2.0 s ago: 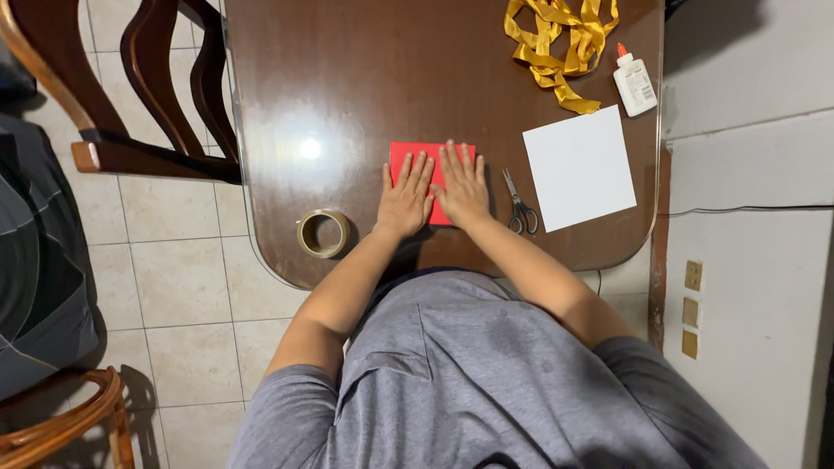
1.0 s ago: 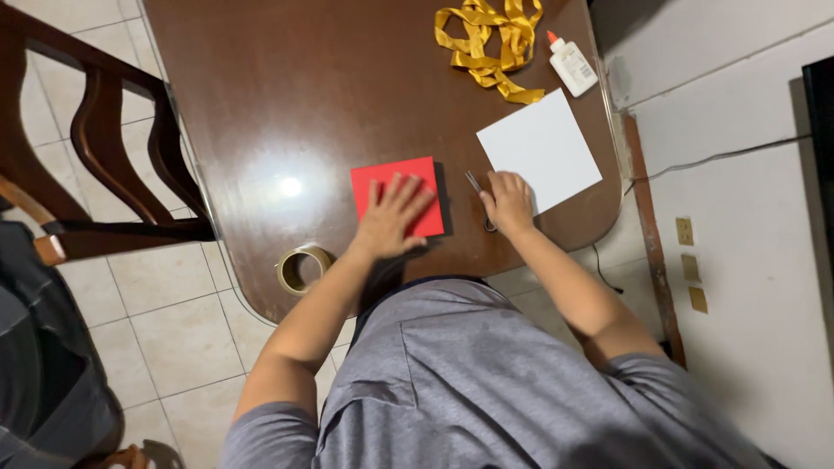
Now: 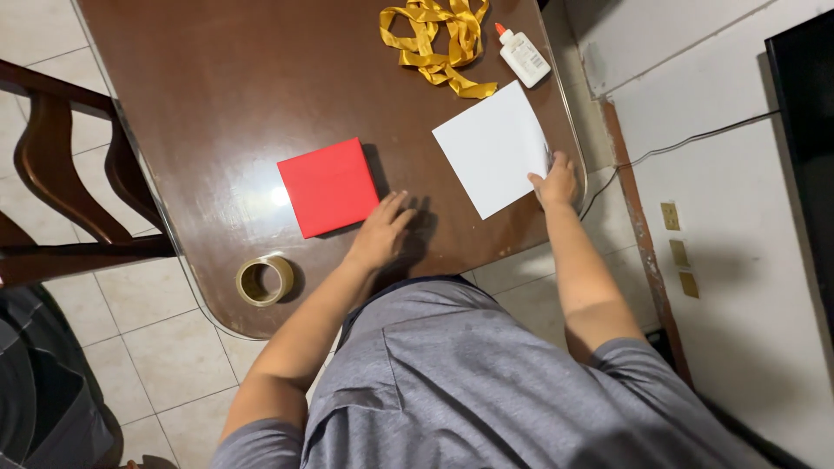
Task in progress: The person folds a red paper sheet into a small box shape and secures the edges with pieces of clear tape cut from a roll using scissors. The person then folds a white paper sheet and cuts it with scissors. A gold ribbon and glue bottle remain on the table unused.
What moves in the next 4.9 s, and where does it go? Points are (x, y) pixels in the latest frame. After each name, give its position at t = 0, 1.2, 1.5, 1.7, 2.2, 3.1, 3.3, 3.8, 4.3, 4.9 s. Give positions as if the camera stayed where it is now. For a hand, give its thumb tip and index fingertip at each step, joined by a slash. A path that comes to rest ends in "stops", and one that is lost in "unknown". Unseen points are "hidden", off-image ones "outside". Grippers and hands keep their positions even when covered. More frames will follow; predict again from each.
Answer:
white paper sheet: (494, 149) (430, 170) (424, 175) (424, 167) (434, 165) (440, 164) (442, 164) (445, 153) stops
black-handled scissors: (551, 156) (530, 187) (516, 179) (506, 173) (496, 167) (524, 191) stops
left hand: (403, 232)/(412, 209) (395, 191)/(393, 179) (387, 192)/(386, 177) (386, 186)/(380, 170) (421, 194)/(411, 185) (438, 224)/(438, 209) (426, 212)/(429, 208) (448, 225)/(454, 189) (449, 232)/(444, 190) (448, 236)/(443, 193)
right hand: (529, 176)/(557, 154) (503, 172)/(503, 166) (488, 167)/(493, 163) (484, 168)/(490, 169) (488, 171)/(501, 161) (479, 203)/(476, 198) (477, 208)/(476, 206) (477, 188)/(483, 184) stops

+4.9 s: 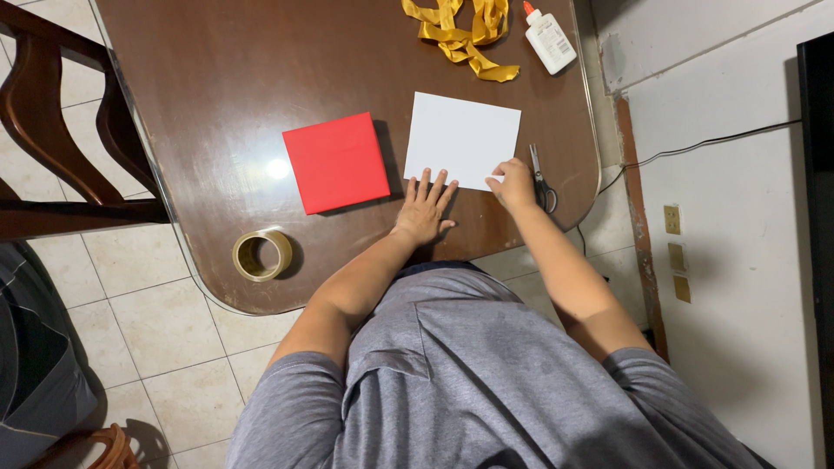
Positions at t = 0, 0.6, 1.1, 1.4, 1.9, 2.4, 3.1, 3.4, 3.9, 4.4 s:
white paper sheet: (463, 142) (462, 143) (461, 144) (445, 131) (445, 131) (443, 133) (443, 155) (443, 150) (443, 145) (450, 142)
left hand: (456, 224)/(454, 180) (449, 224)/(447, 180) (436, 217)/(412, 178) (444, 212)/(448, 182) (427, 202)/(425, 170) (410, 188)/(394, 155) (440, 208)/(433, 197) (438, 204)/(433, 193) (441, 199)/(438, 187) (452, 187)/(445, 166)
right hand: (488, 181)/(495, 173) (465, 227)/(481, 184) (482, 215)/(498, 187) (458, 212)/(455, 184) (459, 207)/(459, 182) (473, 200)/(475, 191) (455, 215)/(455, 210) (455, 212)/(458, 200) (459, 204)/(458, 198) (464, 204)/(459, 187)

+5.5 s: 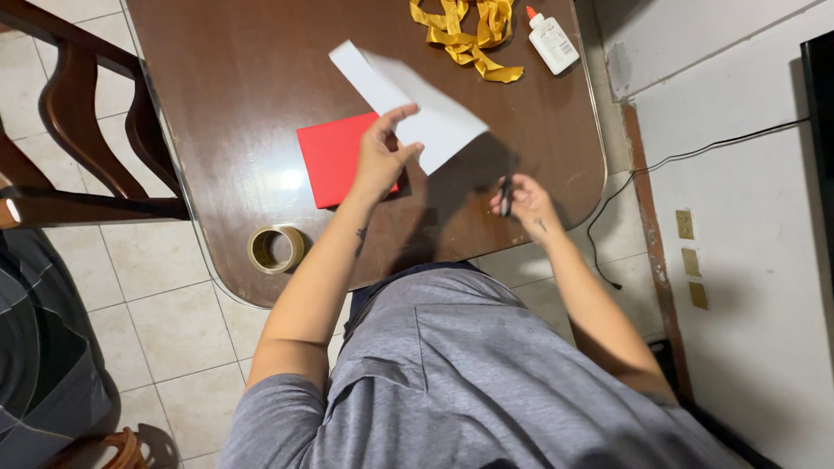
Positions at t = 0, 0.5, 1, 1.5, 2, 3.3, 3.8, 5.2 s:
white paper sheet: (410, 107) (412, 79) (407, 84) (407, 85) (409, 87) (458, 105) (458, 105) (469, 114)
black-handled scissors: (507, 190) (457, 212) (451, 207) (452, 208) (452, 205) (454, 207) (454, 203) (461, 196)
left hand: (421, 150)/(414, 110) (415, 160)/(393, 71) (417, 165)/(396, 75) (419, 168)/(401, 78) (422, 171)/(404, 80) (430, 177)/(426, 102) (431, 175)/(429, 102) (438, 160)/(438, 111)
right hand: (505, 203)/(503, 184) (457, 239)/(444, 204) (452, 236)/(438, 202) (454, 238)/(440, 203) (449, 232)/(439, 204) (442, 233)/(435, 205) (443, 230)/(438, 211) (447, 221)/(440, 192)

